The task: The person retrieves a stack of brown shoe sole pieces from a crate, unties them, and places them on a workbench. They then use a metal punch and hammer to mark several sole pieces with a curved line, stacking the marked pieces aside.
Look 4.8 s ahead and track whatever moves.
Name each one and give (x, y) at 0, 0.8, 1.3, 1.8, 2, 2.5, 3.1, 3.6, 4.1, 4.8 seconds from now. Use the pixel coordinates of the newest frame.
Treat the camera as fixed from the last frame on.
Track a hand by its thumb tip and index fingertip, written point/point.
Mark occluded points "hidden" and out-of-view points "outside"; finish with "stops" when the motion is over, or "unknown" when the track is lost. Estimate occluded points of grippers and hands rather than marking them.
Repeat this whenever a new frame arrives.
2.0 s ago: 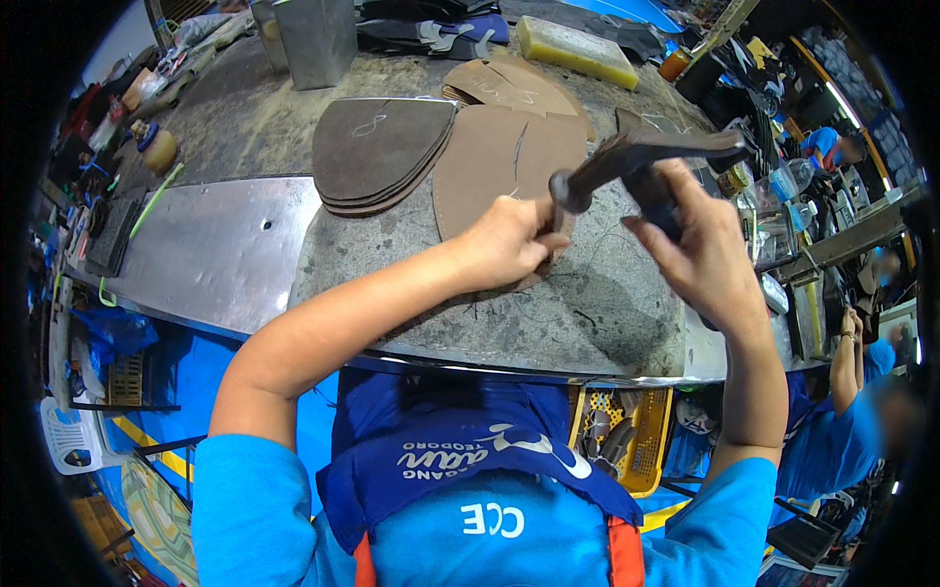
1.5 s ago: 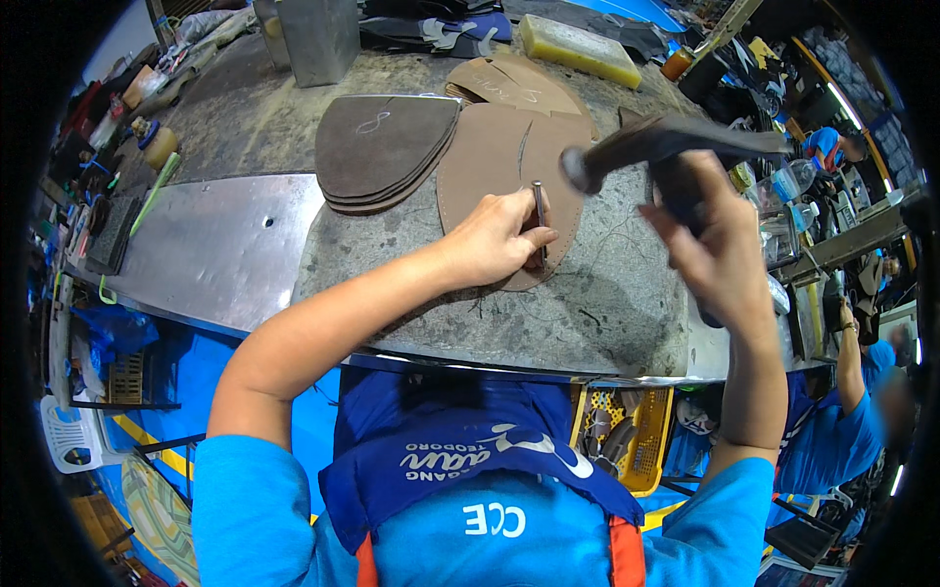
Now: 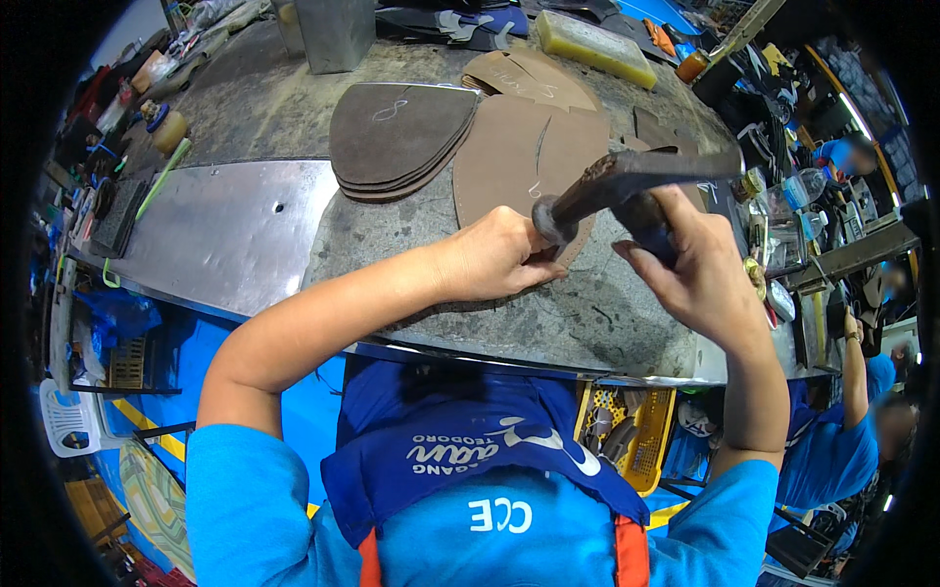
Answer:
cobbler's hammer with blue handle: (634, 200) (770, 148) (727, 158) (663, 181) (768, 149) (760, 141) (714, 144) (593, 189) (811, 117) (660, 190)
thin metal punch: (549, 252) (524, 232) (514, 229) (506, 224) (516, 229) (498, 225) (485, 217) (479, 215) (474, 211) (493, 171)
brown leather shoe piece with slit: (530, 170) (530, 173) (528, 172) (527, 172) (529, 173) (529, 172) (530, 172) (515, 158) (530, 172) (535, 174)
left hand: (556, 273)/(558, 247) (537, 249)/(522, 242) (522, 241)/(513, 239) (516, 237)/(511, 240) (521, 250)/(507, 244) (509, 236)/(497, 235) (495, 228)/(483, 228) (492, 230)/(488, 225) (484, 227)/(476, 217) (490, 195)/(497, 185)
right hand: (635, 232)/(639, 174) (708, 177)/(730, 120) (681, 196)/(704, 124) (633, 227)/(648, 167) (691, 182)/(722, 118) (694, 172)/(721, 108) (665, 183)/(691, 110) (585, 232)/(587, 168) (745, 139)/(767, 93) (656, 225)/(673, 194)

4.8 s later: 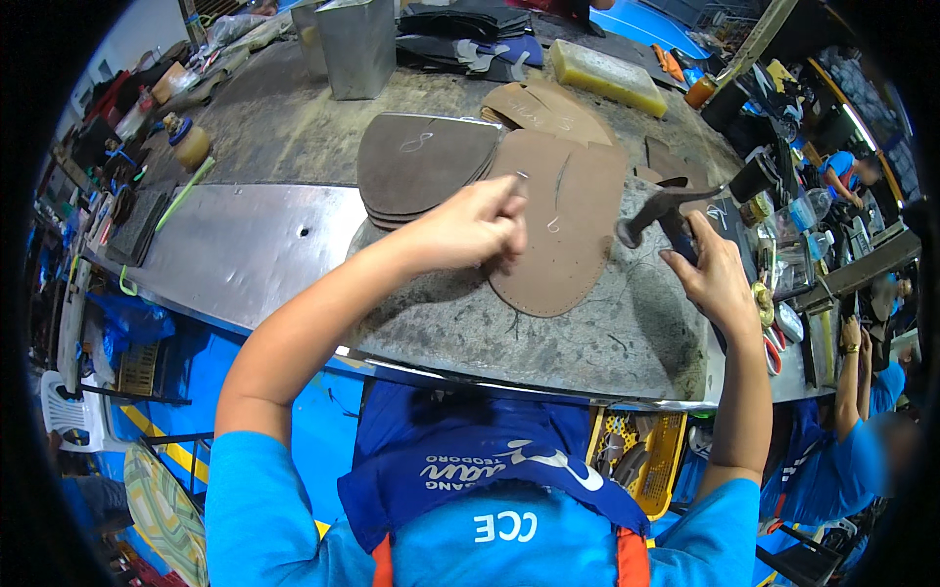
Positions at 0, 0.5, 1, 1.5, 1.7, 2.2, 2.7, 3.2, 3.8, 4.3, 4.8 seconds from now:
cobbler's hammer with blue handle: (671, 222) (690, 239) (687, 237) (684, 240) (679, 233) (678, 198) (735, 151) (735, 147) (688, 175) (785, 167) (742, 165)
thin metal punch: (515, 205) (623, 234) outside (543, 157) (565, 172) (583, 193) (595, 203) (588, 201) (601, 221) (581, 209) (577, 211)
brown leather shoe piece with slit: (555, 208) (562, 242) (495, 171) (472, 263) (467, 259) (461, 246) stops
left hand: (513, 228)/(519, 219) (612, 230)/(611, 221) (498, 26)/(502, 30) (540, 121)/(544, 149) (588, 176)/(579, 177) (599, 200)/(588, 209) (610, 213)/(592, 212) (602, 211)/(588, 214) (610, 229)/(596, 224) (593, 218)/(580, 220) (593, 222)/(578, 225)
right hand: (668, 255)/(684, 225) (682, 260)/(703, 248) (680, 259)/(700, 238) (686, 286)/(700, 234) (680, 274)/(694, 228) (674, 229)/(692, 198) (701, 173)/(731, 141) (706, 176)/(732, 145) (668, 205)/(687, 163) (734, 182)/(763, 152) (707, 194)/(738, 155)

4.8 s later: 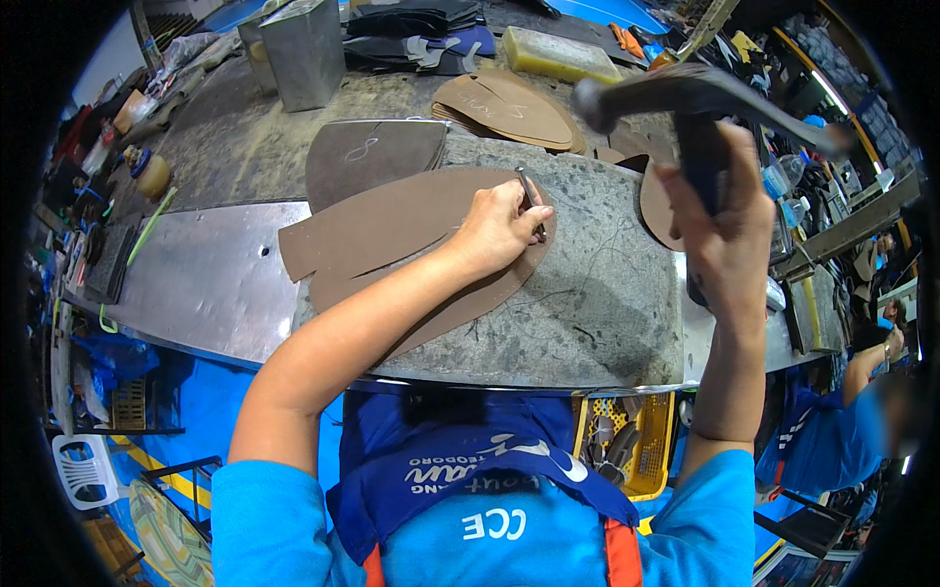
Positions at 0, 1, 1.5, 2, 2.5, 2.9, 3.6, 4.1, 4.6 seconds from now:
cobbler's hammer with blue handle: (699, 138) (709, 146) (728, 147) (741, 182) (704, 152) (710, 134) (586, 201) (593, 194) (625, 186)
thin metal punch: (532, 201) (535, 213) (534, 212) (529, 221) (533, 237) (521, 236) (513, 242) (499, 241) (494, 244)
left hand: (549, 211)/(535, 215) (550, 224)/(533, 220) (549, 222)/(534, 219) (542, 233)/(530, 225) (538, 251)/(525, 243) (531, 250)/(517, 244) (524, 251)/(510, 244) (513, 258)/(501, 249) (505, 253)/(494, 258)
right hand: (662, 173)/(694, 128) (659, 176)/(687, 140) (678, 152)/(704, 122) (679, 175)/(709, 142) (662, 194)/(698, 145) (660, 196)/(694, 149) (614, 237)/(624, 185) (625, 227)/(642, 167) (635, 223)/(669, 164)

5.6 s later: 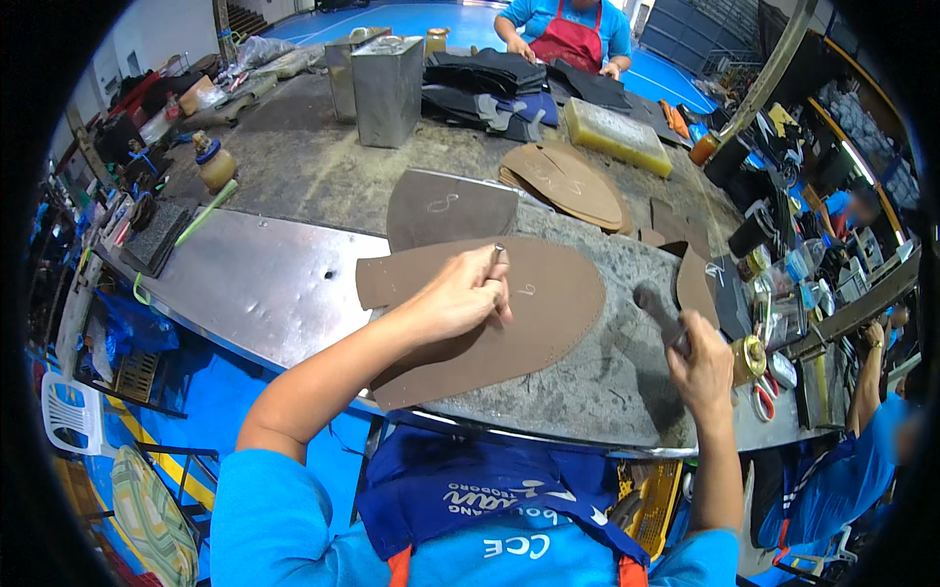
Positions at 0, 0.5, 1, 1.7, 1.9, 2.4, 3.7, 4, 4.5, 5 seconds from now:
cobbler's hammer with blue handle: (670, 326) (677, 368) (677, 368) (677, 368) (655, 363) (703, 281) (695, 267) (756, 246) (731, 261) (675, 281)
thin metal punch: (496, 273) (406, 233) (472, 223) (552, 215) (607, 259) (611, 272) (622, 291) (609, 281) (617, 292) (611, 306)
brown leather shoe piece with slit: (477, 323) (475, 275) (304, 286) stops
brown leather shoe piece with slit: (693, 282) (694, 281) (705, 257) (574, 273) (563, 254) stops
left hand: (495, 298)/(491, 288) (389, 239)/(396, 230) (262, 271)/(257, 270) (572, 222)/(563, 214) (621, 271)/(612, 277) (625, 285)/(607, 282) (625, 298)/(613, 293) (618, 296)/(605, 291) (618, 308)/(610, 298) (615, 313)/(604, 304)
right hand: (673, 343)/(684, 323) (680, 314)/(707, 290) (722, 249)/(723, 240) (577, 366)/(597, 312) (645, 383)/(667, 354) (689, 313)/(712, 275) (689, 289)/(713, 251) (716, 274)/(745, 242) (698, 288)/(722, 252) (671, 312)/(685, 271)

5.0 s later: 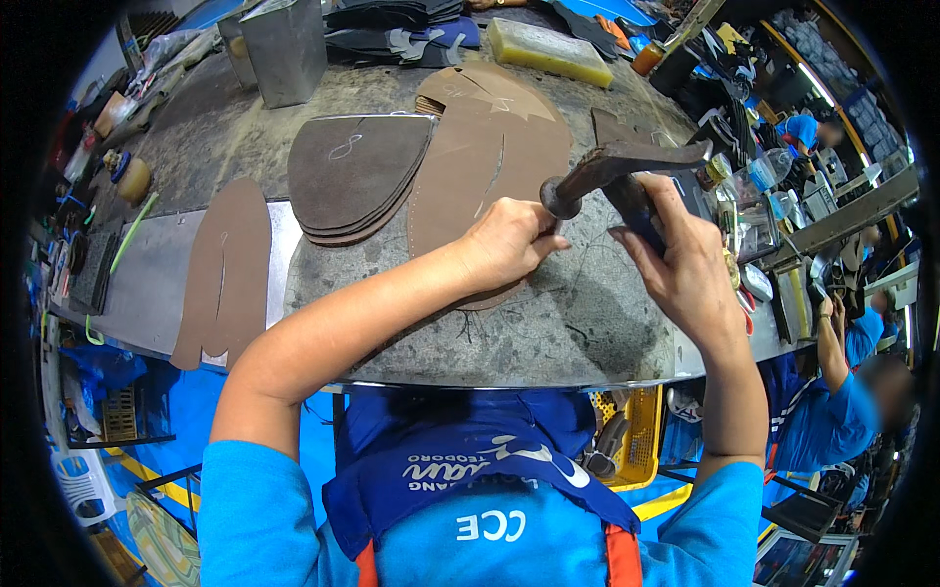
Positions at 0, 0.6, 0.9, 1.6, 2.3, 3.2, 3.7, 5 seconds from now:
cobbler's hammer with blue handle: (626, 194) (691, 166) (624, 193) (629, 203) (699, 172) (656, 204) (558, 243) (607, 206)
thin metal punch: (555, 229) (529, 218) (533, 229) (542, 244) (513, 238) (515, 255) (503, 273) (483, 267)
left hand: (561, 237)/(547, 227) (548, 234)/(532, 227) (545, 246)/(534, 235) (547, 259)/(531, 244) (528, 258)/(513, 245) (519, 276)/(507, 262) (513, 286)/(500, 268) (483, 286)/(474, 274)
right hand: (627, 230)/(638, 181) (659, 206)/(685, 159) (628, 228)/(642, 175) (624, 231)/(647, 177) (645, 221)/(676, 166) (631, 240)/(648, 186) (586, 271)/(591, 210) (587, 250)/(610, 186)

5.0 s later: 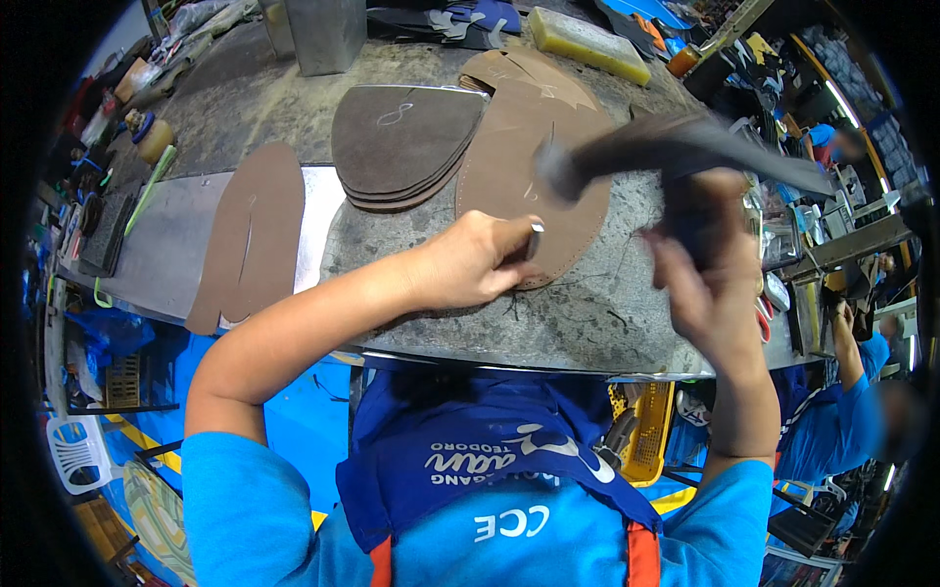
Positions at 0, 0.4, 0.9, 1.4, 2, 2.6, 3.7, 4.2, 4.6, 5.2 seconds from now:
cobbler's hammer with blue handle: (687, 191) (775, 165) (752, 161) (800, 146) (736, 160) (689, 258) (683, 260) (656, 235) (694, 203) (688, 172)
thin metal punch: (532, 245) (515, 237) (506, 236) (492, 232) (497, 237) (585, 239) (517, 144) (578, 161) (586, 171) (611, 191)
brown leather shoe piece with slit: (529, 173) (533, 173) (534, 174) (533, 171) (530, 171) (538, 175) (452, 237) (457, 236) (454, 228) (454, 226)
left hand: (530, 264)/(522, 251) (523, 259)/(507, 249) (511, 258)/(502, 245) (499, 250)/(487, 240) (497, 258)/(487, 245) (558, 239)/(570, 235) (507, 135)/(503, 135) (597, 161)/(586, 160) (606, 180)/(592, 189) (621, 197)/(606, 188)
right hand: (648, 235)/(674, 176) (681, 214)/(718, 156) (660, 213)/(695, 154) (715, 183)/(768, 119) (641, 213)/(679, 140) (679, 283)/(700, 257) (674, 291)/(695, 264) (649, 268)/(667, 236) (687, 233)/(704, 201) (684, 200)/(700, 166)

